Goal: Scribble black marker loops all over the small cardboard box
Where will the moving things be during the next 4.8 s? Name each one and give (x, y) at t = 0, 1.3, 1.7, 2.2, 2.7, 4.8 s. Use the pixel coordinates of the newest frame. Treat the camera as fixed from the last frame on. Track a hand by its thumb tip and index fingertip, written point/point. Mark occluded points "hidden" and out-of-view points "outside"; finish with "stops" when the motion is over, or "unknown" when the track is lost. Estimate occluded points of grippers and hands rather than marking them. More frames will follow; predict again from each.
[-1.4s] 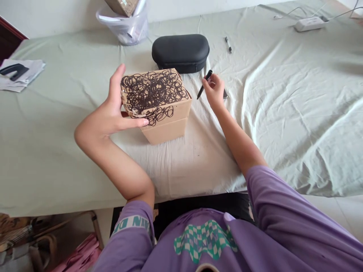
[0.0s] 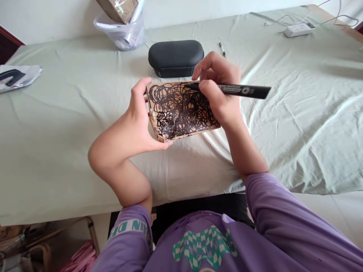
small cardboard box with black scribbles: (181, 110) (148, 106) (148, 106) (150, 105) (149, 104) (165, 90)
black marker: (230, 89) (194, 96) (189, 99) (185, 98) stops
black smartphone: (212, 93) (212, 93) (212, 93) (212, 93) (207, 88) (140, 136)
left hand: (175, 151)/(155, 79) (136, 128)/(113, 81) (137, 126)/(116, 80) (139, 126)/(118, 79) (139, 126)/(119, 78) (157, 113)/(130, 65)
right hand: (192, 75)/(197, 87) (195, 94)/(190, 87) (192, 101)/(188, 99) (188, 100)/(182, 96) (208, 97)/(218, 85) (153, 118)/(131, 135)

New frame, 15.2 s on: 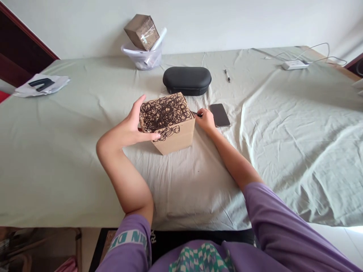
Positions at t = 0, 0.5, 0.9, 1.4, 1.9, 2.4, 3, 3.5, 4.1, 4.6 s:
small cardboard box with black scribbles: (168, 122) (169, 122) (173, 122) (174, 124) (173, 124) (161, 118) (164, 125) stops
black marker: (199, 115) (214, 99) (238, 83) (221, 116) (218, 114) (196, 111) (210, 88) (213, 103) (199, 108) (210, 91)
black marker cap: hidden hidden hidden hidden hidden (190, 105) (185, 82) (151, 101) (163, 113) (186, 83)
left hand: (163, 137)/(144, 95) (162, 137)/(146, 95) (165, 142)/(152, 97) (170, 146)/(158, 101) (169, 144)/(156, 101) (152, 131)/(128, 91) (128, 106)/(116, 80) (159, 104)/(148, 98) (169, 117)/(165, 116) (158, 127)/(131, 81)
right hand: (196, 115)/(197, 115) (224, 90)/(217, 99) (254, 68)/(229, 85) (191, 111)/(195, 119) (187, 113)/(190, 117) (192, 111)/(194, 106) (191, 91)/(200, 88) (211, 83)/(191, 79) (185, 91)/(181, 108) (193, 83)/(197, 87)

